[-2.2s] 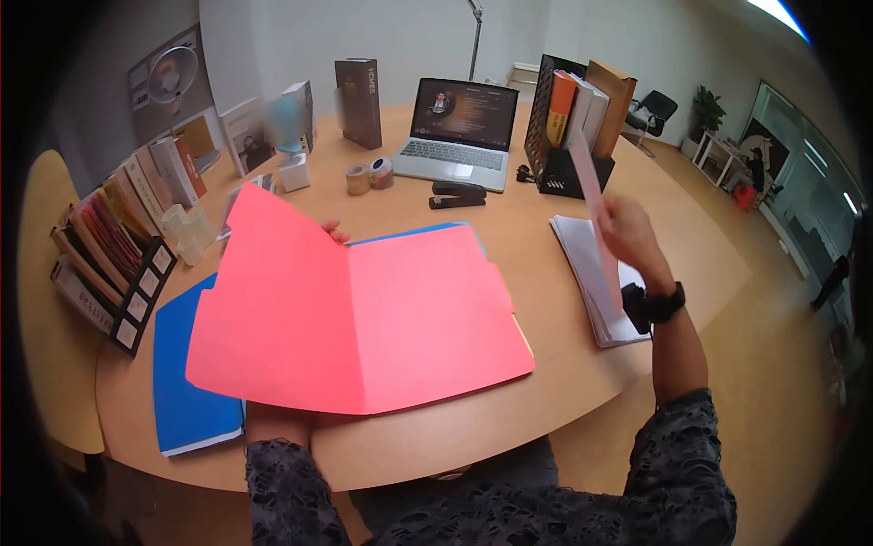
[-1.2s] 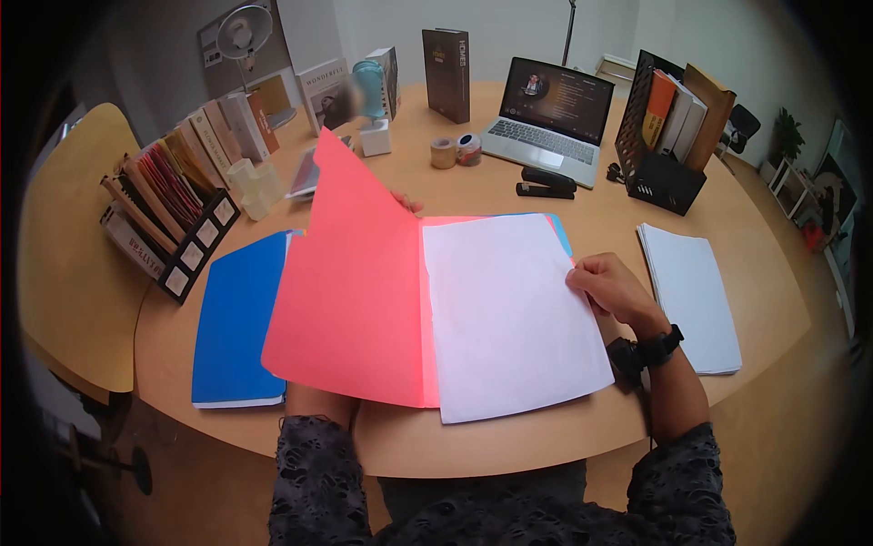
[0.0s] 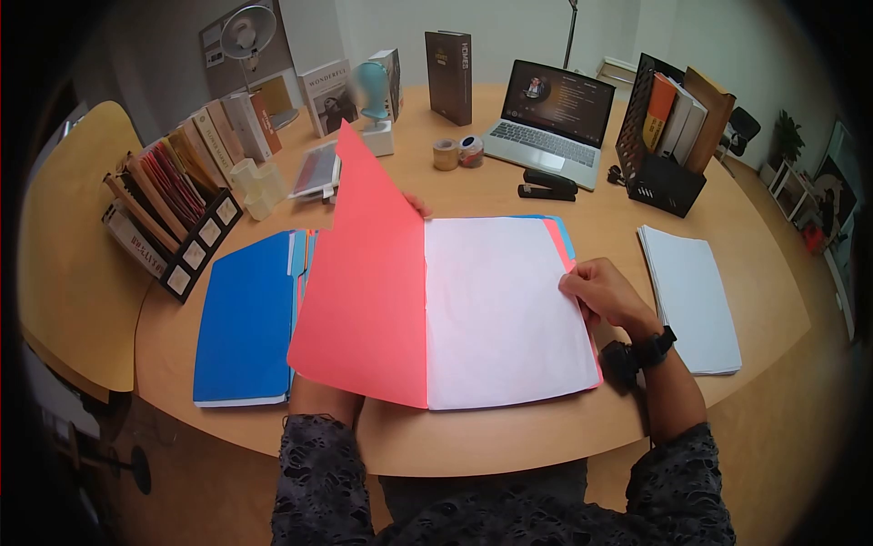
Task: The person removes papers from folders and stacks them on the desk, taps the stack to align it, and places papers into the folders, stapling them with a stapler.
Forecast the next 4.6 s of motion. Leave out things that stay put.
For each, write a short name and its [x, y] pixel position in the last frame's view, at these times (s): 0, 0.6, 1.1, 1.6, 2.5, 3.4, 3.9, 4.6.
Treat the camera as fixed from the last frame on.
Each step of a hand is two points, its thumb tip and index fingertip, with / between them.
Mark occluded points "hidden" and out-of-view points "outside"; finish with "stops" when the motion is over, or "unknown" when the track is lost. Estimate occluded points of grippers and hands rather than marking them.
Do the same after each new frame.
red file folder: [398, 300] [396, 305] [413, 287] [409, 275] [407, 284] [520, 288] [705, 368] [241, 320]
black stapler: [548, 186] [548, 186] [540, 184] [485, 198] [476, 217] [529, 184] [532, 185] [536, 186]
left hand: [401, 267]/[402, 262] [404, 252]/[410, 248] [431, 204]/[440, 202] [426, 189]/[438, 189] [402, 204]/[416, 207] [419, 201]/[423, 195] [421, 175]/[429, 174] [194, 272]/[203, 273]
right hand: [565, 282]/[571, 296] [574, 276]/[577, 288] [552, 179]/[547, 171] [500, 194]/[491, 190] [483, 214]/[483, 215] [544, 171]/[549, 162] [560, 187]/[549, 181] [577, 226]/[566, 231]

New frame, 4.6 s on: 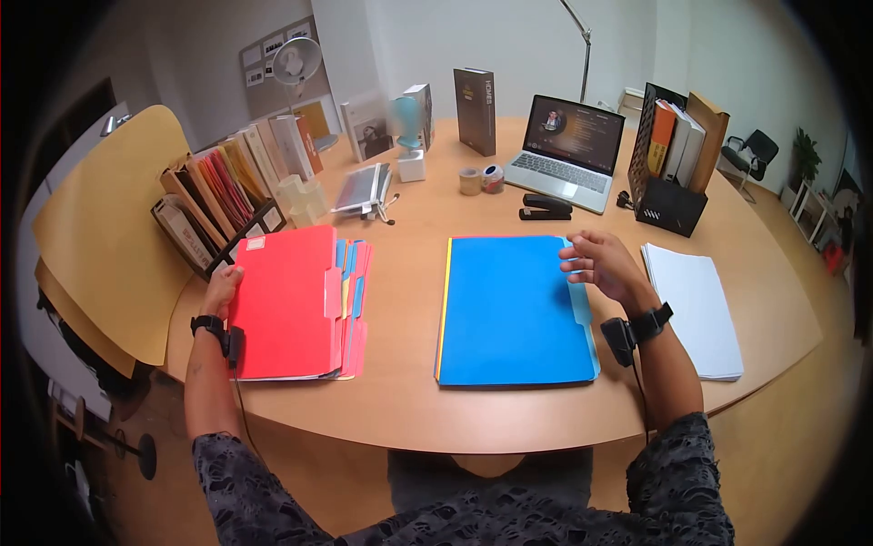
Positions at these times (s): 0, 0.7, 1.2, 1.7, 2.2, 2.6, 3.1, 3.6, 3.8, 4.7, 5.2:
red file folder: [285, 304] [322, 296] stops
blue file folder: [516, 308] [516, 308] [520, 312] [451, 296] [447, 305] [446, 306] [446, 305] [445, 306] [446, 306] [418, 302] [419, 304]
white paper sheets: hidden hidden hidden hidden hidden hidden hidden [691, 301] [688, 302] [523, 290] [534, 308]
left hand: [241, 265]/[249, 268] [434, 232]/[431, 221] [482, 282]/[478, 241] [452, 221]/[462, 214] [461, 248]/[470, 243] [464, 253]/[474, 247] [458, 255]/[468, 251] [455, 256]/[465, 252] [453, 256]/[463, 251] [391, 263]/[400, 257] [383, 273]/[392, 268]
right hand: [575, 237]/[567, 243] [591, 243]/[583, 242] [579, 234]/[575, 239] [461, 228]/[445, 216] [652, 316]/[671, 302] [661, 320]/[676, 306] [668, 317]/[672, 310] [682, 309]/[671, 285] [683, 307]/[672, 290] [573, 267]/[576, 245] [571, 288]/[570, 289]

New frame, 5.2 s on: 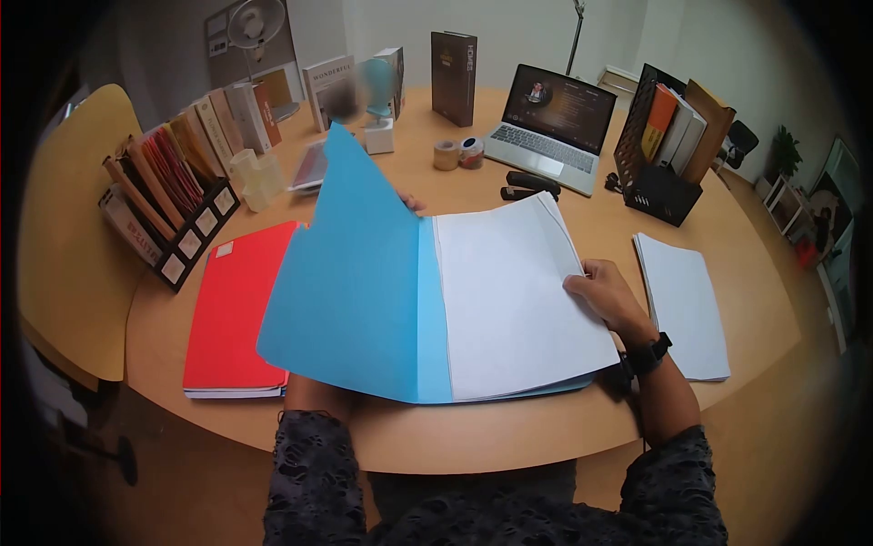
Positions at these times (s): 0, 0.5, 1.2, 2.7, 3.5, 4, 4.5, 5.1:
black stapler: [531, 186] [531, 186] [531, 186] [531, 186] [517, 186] [485, 202] [476, 217] [482, 205]
white paper sheets: [518, 300] [501, 309] [502, 310] [496, 313] [506, 307] stops
left hand: [347, 262]/[357, 255] [350, 263]/[360, 257] [356, 261]/[366, 256] [374, 257]/[384, 255] [387, 225]/[397, 224] [401, 220]/[411, 219] [410, 203]/[421, 211] [409, 196]/[420, 204]
right hand: [566, 286]/[564, 285] [553, 294]/[553, 292] [552, 289]/[555, 300] [560, 294]/[571, 312] [526, 189]/[519, 176] [503, 204]/[488, 197] [495, 217]/[479, 214] [496, 206]/[486, 202]

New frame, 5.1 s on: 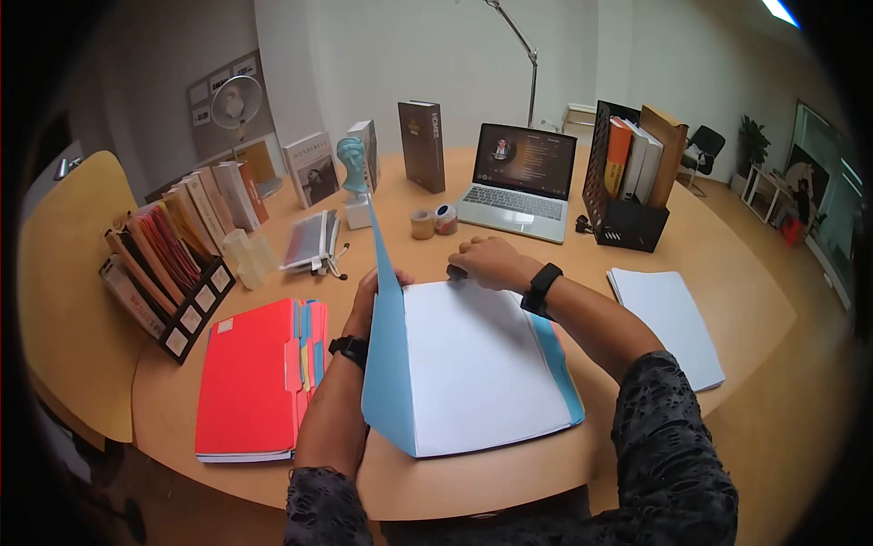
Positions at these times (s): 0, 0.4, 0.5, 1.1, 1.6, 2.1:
blue file folder: [396, 358] [411, 342] [433, 339] [477, 353] [480, 321] [248, 353]
black stapler: [458, 270] [485, 249] [489, 247] [507, 249] stops
left hand: [391, 270]/[402, 276] [394, 272]/[399, 268] [393, 271]/[399, 266] [408, 268]/[419, 261] [411, 296]/[420, 289] [203, 343]/[211, 334]
right hand: [471, 270]/[462, 268] [495, 255]/[489, 240] [496, 247]/[493, 227] [541, 266]/[535, 274] [544, 278]/[536, 275] [543, 286]/[537, 296]

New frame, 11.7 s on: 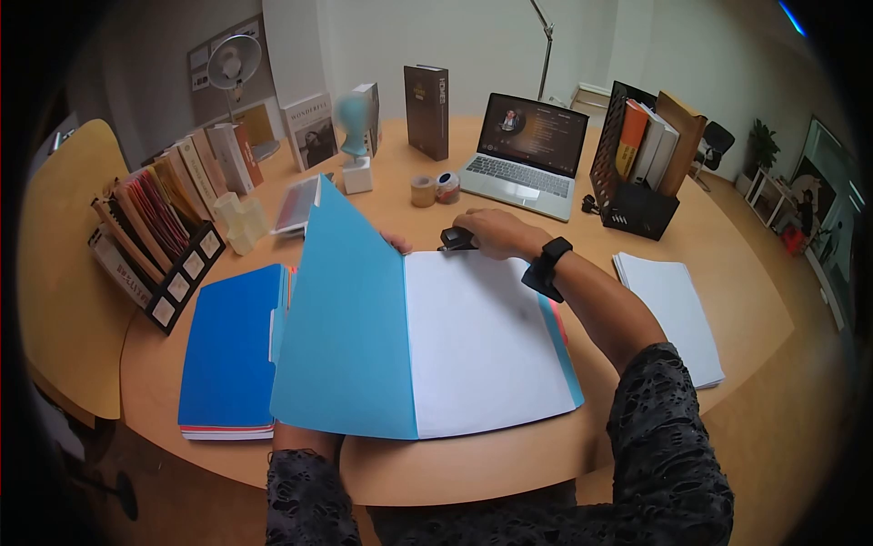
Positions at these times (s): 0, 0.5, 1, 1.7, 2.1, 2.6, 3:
blue file folder: hidden hidden hidden [410, 315] [487, 335] [481, 333] [486, 296]
black stapler: [458, 239] [454, 250] [452, 254] [505, 222] [513, 222] [513, 222] hidden
right hand: [478, 240]/[465, 233] [473, 250]/[458, 246] [470, 250]/[463, 249] [524, 210]/[522, 199] [554, 249]/[551, 260] [546, 250]/[543, 249] [554, 232]/[545, 229]

